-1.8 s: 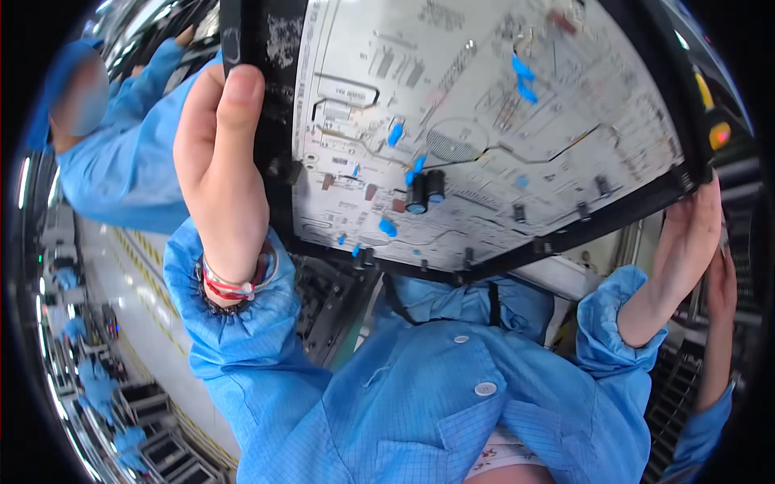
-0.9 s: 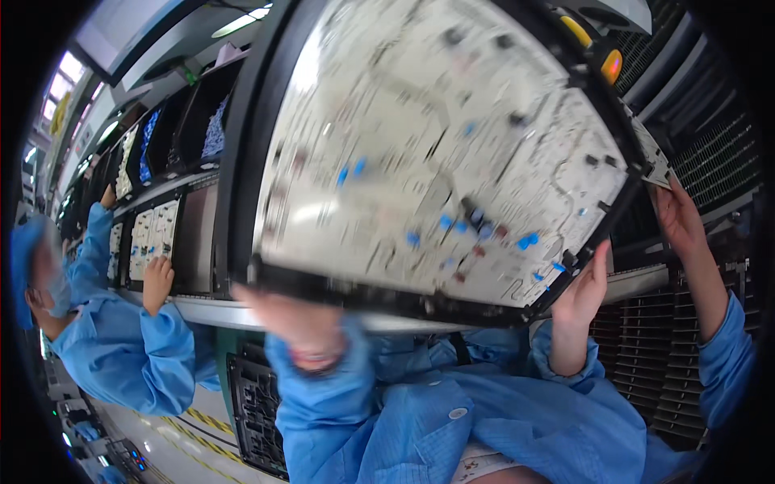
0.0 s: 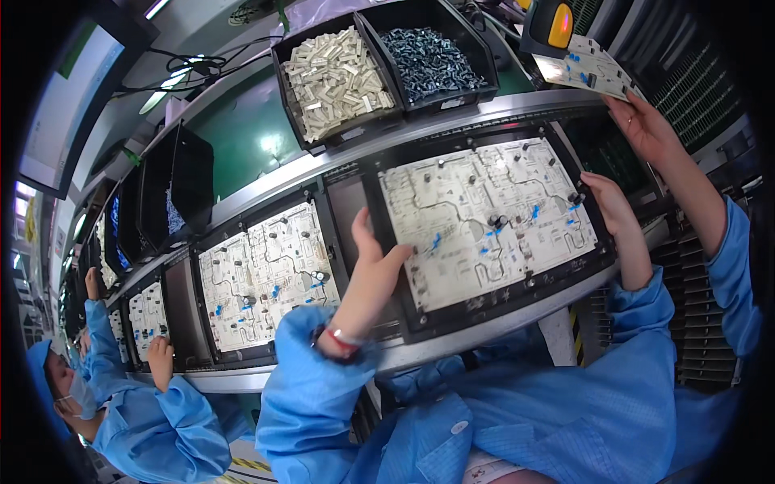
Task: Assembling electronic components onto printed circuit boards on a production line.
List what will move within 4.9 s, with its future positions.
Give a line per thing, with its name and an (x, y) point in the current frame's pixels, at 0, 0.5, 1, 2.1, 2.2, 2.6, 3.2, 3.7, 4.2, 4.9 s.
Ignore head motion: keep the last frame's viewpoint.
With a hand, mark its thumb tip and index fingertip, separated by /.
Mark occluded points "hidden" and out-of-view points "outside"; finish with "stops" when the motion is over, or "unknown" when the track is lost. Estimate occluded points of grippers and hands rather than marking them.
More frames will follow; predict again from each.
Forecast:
black carrier with white circuit boards: (488, 220) (495, 213) (508, 206) stops
white plastic connector: hidden hidden hidden (398, 105) (417, 153) (446, 199) (448, 196) (449, 195) hidden hidden
left hand: (406, 252)/(366, 211) (426, 238)/(386, 206) (448, 184)/(407, 136) (400, 109)/(395, 104) (422, 152)/(419, 146) (445, 201)/(443, 193) (452, 205)/(448, 189) (455, 203)/(449, 187) (503, 205)/(503, 176) (493, 193)/(502, 173)
right hand: (582, 173)/(568, 176) (580, 167)/(571, 165) (447, 98)/(434, 77) (445, 84)/(438, 79) (446, 83)/(440, 80) (497, 243)/(490, 237) (499, 248)/(493, 245) (497, 251)/(491, 248) (496, 94)/(487, 89) (463, 90)/(467, 89)

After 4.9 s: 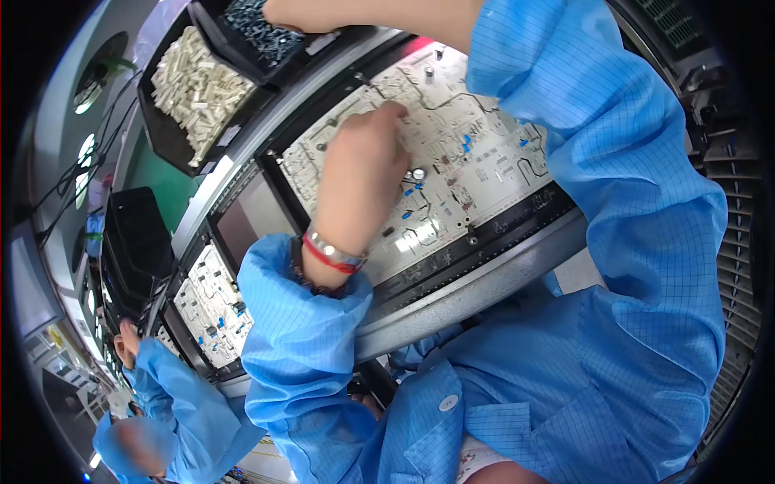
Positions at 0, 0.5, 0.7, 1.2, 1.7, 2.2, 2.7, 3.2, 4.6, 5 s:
white plastic connector: hidden hidden hidden (230, 91) (371, 118) hidden hidden hidden hidden hidden
small black capacitor: hidden hidden hidden (489, 163) (468, 165) (497, 182) (497, 182) (497, 182) hidden hidden
left hand: (395, 150)/(400, 119) (263, 84)/(263, 76) (231, 98)/(225, 95) (214, 90)/(216, 74) (372, 121)/(375, 99) (452, 123)/(447, 91) (503, 127)/(502, 97) (492, 116)/(494, 78) (407, 324)/(394, 311) (438, 352)/(429, 351)
right hand: (331, 20)/(339, 16) outside outside (503, 161)/(482, 151) (503, 171)/(482, 154) (533, 123)/(516, 103) (541, 62)/(529, 47) (545, 79)/(534, 60) (449, 133)/(474, 132) (416, 311)/(419, 313)

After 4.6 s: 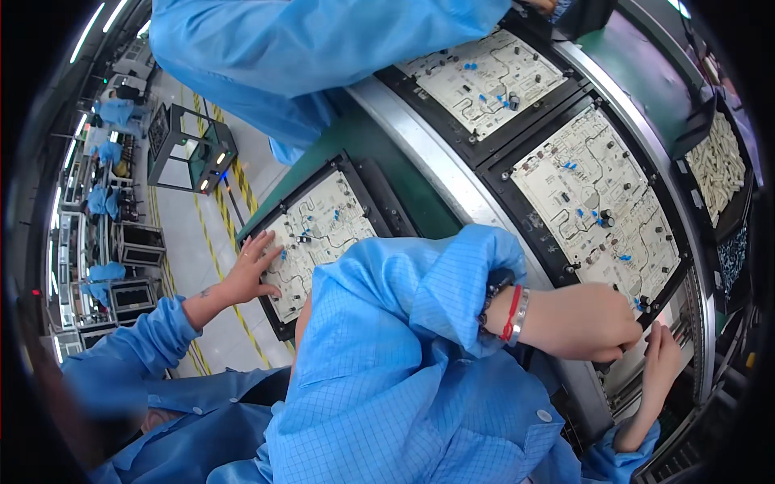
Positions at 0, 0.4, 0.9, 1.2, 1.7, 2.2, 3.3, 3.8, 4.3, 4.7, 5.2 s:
black carrier with white circuit boards: (317, 242) (317, 242) (345, 253) (338, 259) (284, 296) (449, 237) (651, 372) stops
left hand: (613, 359)/(617, 345) (589, 387)/(583, 377) (393, 238)/(402, 219) (374, 249)/(382, 225) (248, 281)/(238, 222) (235, 11)/outside (652, 325)/(655, 312) (700, 282)/(720, 263) (705, 220)/(704, 219) (726, 220)/(723, 211) (664, 325)/(663, 325)
right hand: (658, 328)/(652, 341) (620, 362)/(607, 359) (480, 333)/(466, 325) (486, 329)/(472, 323) (484, 325)/(470, 321) (475, 359)/(475, 338) (661, 419)/(663, 408) (702, 373)/(713, 359) (715, 270)/(717, 265) (714, 278)/(715, 272) (655, 355)/(657, 347)

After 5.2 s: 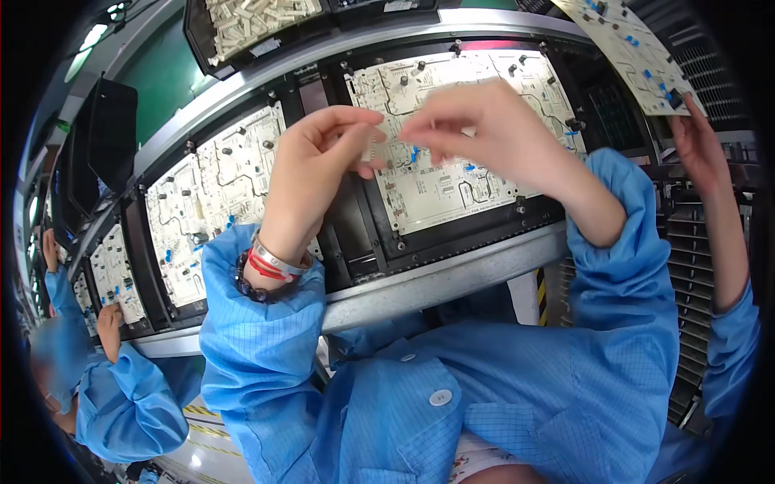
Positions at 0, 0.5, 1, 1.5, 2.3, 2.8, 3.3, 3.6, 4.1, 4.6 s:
white plastic connector: (373, 143) (400, 143) (404, 137) (408, 134) hidden hidden hidden hidden (456, 84) (456, 84)
small black capacitor: hidden hidden hidden hidden hidden hidden (557, 144) (552, 140) (541, 160) (547, 164)
left hand: (364, 126)/(377, 118) (384, 146)/(393, 136) (386, 147)/(397, 132) (398, 143)/(403, 124) (473, 121)/(468, 105) (472, 110)/(481, 97) (468, 112)/(474, 95) (471, 102)/(475, 90) (333, 7)/(335, 1) (349, 8)/(350, 6)
right hand: (416, 145)/(409, 135) (456, 188)/(446, 177) (461, 184)/(452, 175) (411, 57)/(392, 39) outside outside (554, 152)/(552, 133) (558, 150)/(551, 134) (546, 165)/(543, 158) (575, 127)/(577, 117)

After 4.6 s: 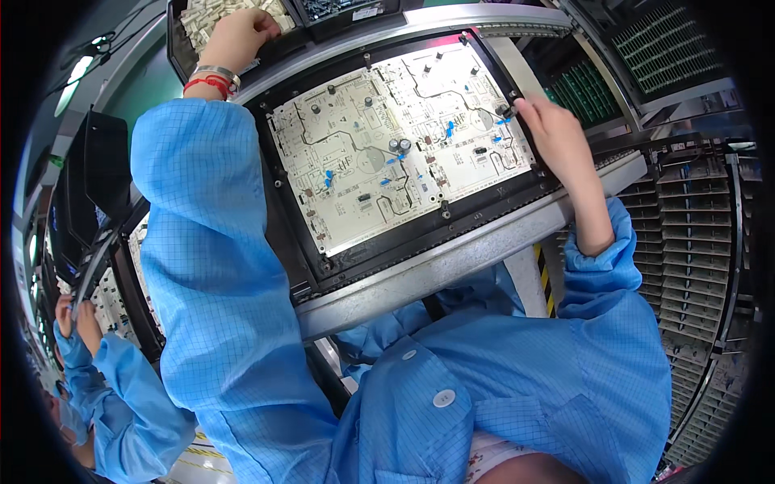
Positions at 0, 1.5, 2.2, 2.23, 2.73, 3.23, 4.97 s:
white plastic connector: hidden (488, 98) (480, 96) (481, 96) (473, 91) hidden hidden
left hand: (266, 33)/(268, 30) (490, 110)/(487, 98) (480, 103)/(487, 88) (480, 103)/(487, 87) (474, 106)/(480, 84) (515, 128)/(517, 115) unknown
right hand: (516, 102)/(519, 91) outside outside outside outside outside (719, 281)/(716, 279)

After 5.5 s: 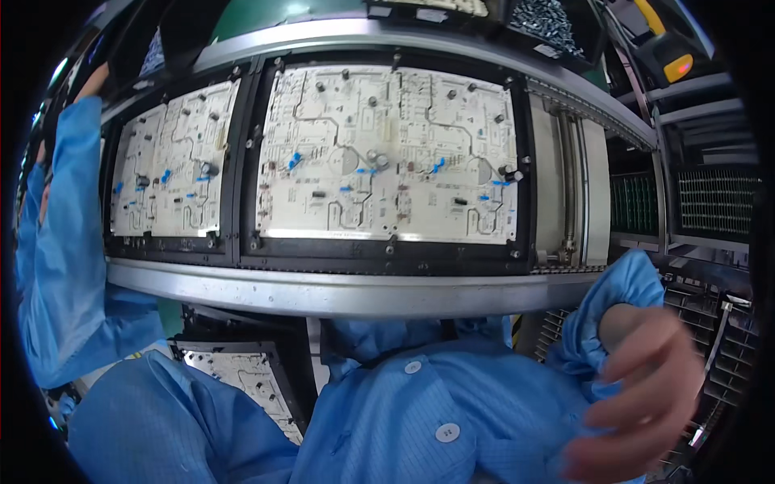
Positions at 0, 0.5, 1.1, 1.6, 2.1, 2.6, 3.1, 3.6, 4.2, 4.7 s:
black carrier with white circuit boards: (240, 387) (240, 387) (250, 391) (257, 390) (241, 444) (200, 481) (489, 292) (570, 244) (592, 222) (595, 226)
right hand: (606, 444)/(588, 449) (462, 469)/(461, 481) (324, 365)/(316, 361) (333, 361)/(326, 358) (342, 360)/(337, 359) (370, 378)/(328, 376) (610, 258)/(594, 255) (636, 206)/(619, 200) (693, 214)/(682, 198) (707, 249)/(695, 229)

